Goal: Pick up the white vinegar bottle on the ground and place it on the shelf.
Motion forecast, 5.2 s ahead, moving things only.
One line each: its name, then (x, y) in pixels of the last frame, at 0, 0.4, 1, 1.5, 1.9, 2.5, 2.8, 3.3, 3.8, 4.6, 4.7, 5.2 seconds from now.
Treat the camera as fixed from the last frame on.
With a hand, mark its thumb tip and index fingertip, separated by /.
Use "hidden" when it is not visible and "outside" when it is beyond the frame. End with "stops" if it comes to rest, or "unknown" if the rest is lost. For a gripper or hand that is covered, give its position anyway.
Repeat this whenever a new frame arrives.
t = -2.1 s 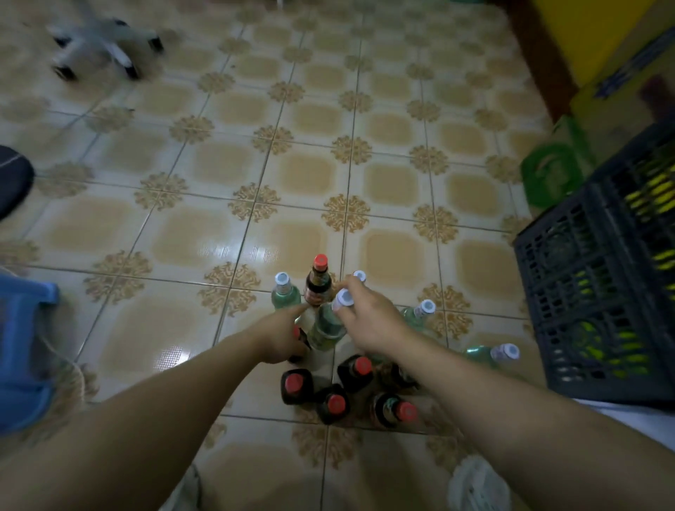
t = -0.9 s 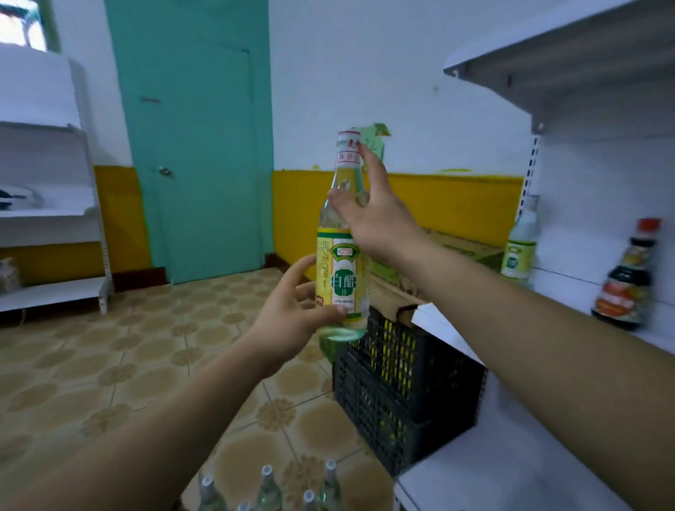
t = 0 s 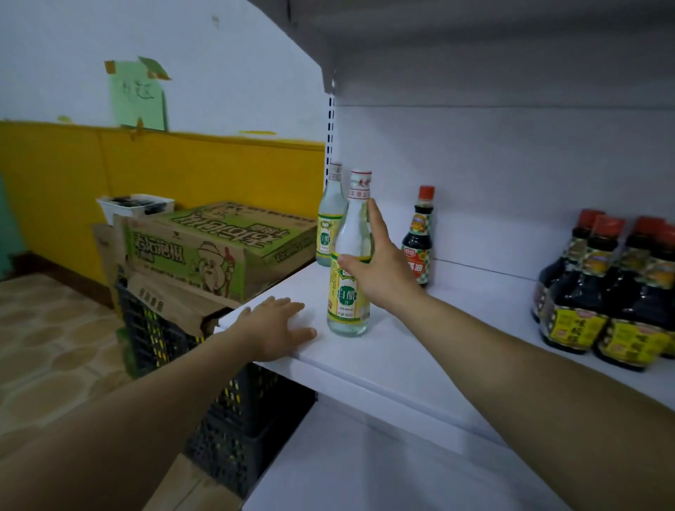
clear white vinegar bottle with yellow-green label: (351, 266) (345, 242) (352, 228) (353, 226) (353, 226) (354, 212) stops
left hand: (318, 327)/(304, 297) (315, 323)/(303, 299) (316, 319)/(305, 296) (318, 319)/(304, 296) (314, 319)/(304, 295) (211, 371)/(200, 328) outside outside outside outside outside unknown
right hand: (337, 255)/(370, 194) (335, 237)/(366, 194) (345, 222)/(370, 193) (346, 220)/(370, 193) (345, 228)/(371, 198) (224, 281)/(252, 252) outside/(54, 373) outside outside outside outside unknown

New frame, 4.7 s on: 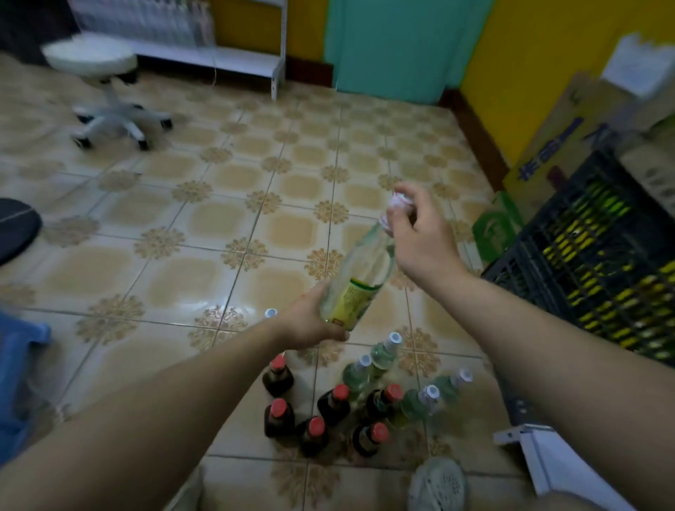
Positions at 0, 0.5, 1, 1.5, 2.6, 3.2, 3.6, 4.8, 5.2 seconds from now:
clear white vinegar bottle with yellow-green label: (360, 274) (604, 62) hidden hidden outside outside outside outside hidden
left hand: (351, 337)/(339, 278) (645, 289)/(624, 127) unknown

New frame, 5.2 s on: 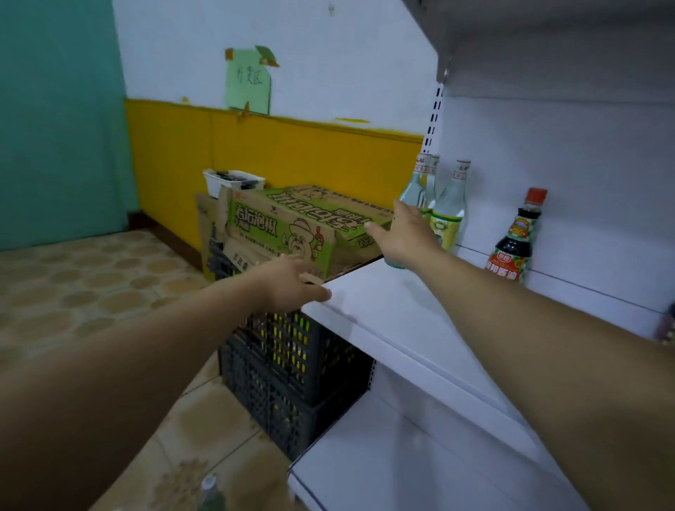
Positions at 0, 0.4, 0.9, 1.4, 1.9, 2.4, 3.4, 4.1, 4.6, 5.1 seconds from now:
clear white vinegar bottle with yellow-green label: hidden outside outside outside outside outside hidden (126, 252) (414, 265) (452, 262)
left hand: (334, 289)/(317, 258) (143, 395)/(128, 330) outside outside outside outside outside (172, 358)/(129, 234) (403, 328)/(390, 250) (403, 312)/(387, 284)
right hand: (366, 219)/(397, 196) (159, 275)/(209, 235) outside outside outside outside unknown

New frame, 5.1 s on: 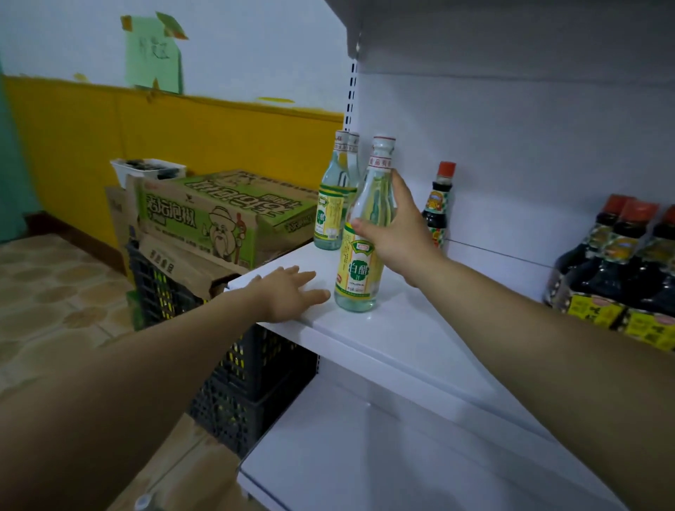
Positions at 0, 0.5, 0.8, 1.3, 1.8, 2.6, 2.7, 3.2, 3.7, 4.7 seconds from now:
clear white vinegar bottle with yellow-green label: (365, 237) (365, 214) (364, 210) (361, 206) (361, 205) (361, 217) stops
left hand: (329, 292)/(316, 267) (325, 289)/(314, 267) (326, 289)/(315, 266) (326, 287)/(316, 267) (325, 288)/(316, 268) (145, 398)/(128, 347) (63, 475)/(42, 409) outside outside outside
right hand: (352, 221)/(382, 166) (352, 202)/(388, 170) (355, 198)/(389, 170) (355, 194)/(387, 172) (342, 213)/(387, 179) (165, 273)/(215, 227) (70, 333)/(139, 270) outside outside outside

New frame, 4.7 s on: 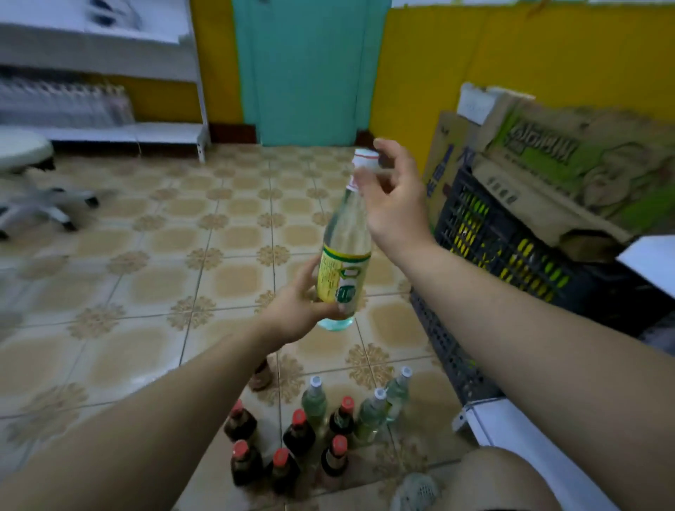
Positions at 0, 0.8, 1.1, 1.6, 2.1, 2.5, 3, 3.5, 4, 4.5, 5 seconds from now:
clear white vinegar bottle with yellow-green label: (345, 256) hidden hidden outside outside outside outside outside outside outside outside
left hand: (349, 312)/(334, 256) (592, 205)/(558, 34) outside outside outside outside outside outside outside outside outside
right hand: (358, 165)/(371, 143) outside unknown

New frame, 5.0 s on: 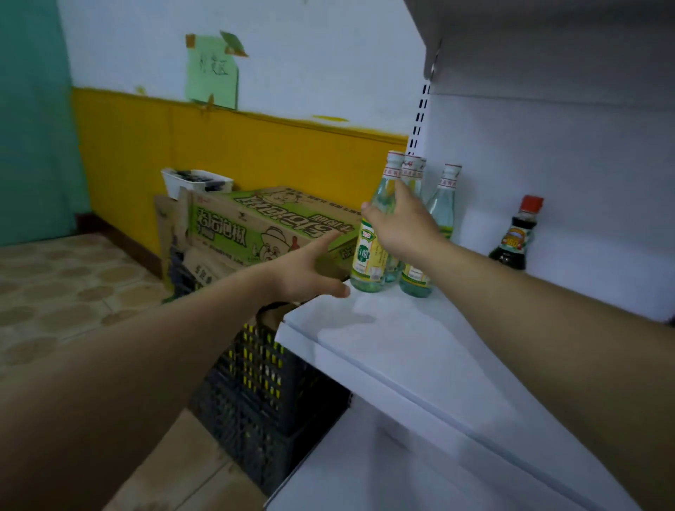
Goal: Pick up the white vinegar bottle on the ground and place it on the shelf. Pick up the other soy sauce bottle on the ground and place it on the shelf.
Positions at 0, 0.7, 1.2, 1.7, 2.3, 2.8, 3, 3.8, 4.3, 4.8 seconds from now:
dark soy sauce bottle with red cap and orange-red label: hidden hidden hidden outside outside hidden hidden hidden (609, 425) (642, 383)
left hand: (351, 287)/(338, 227) outside outside outside outside unknown
right hand: (361, 197)/(395, 173) outside outside outside outside unknown

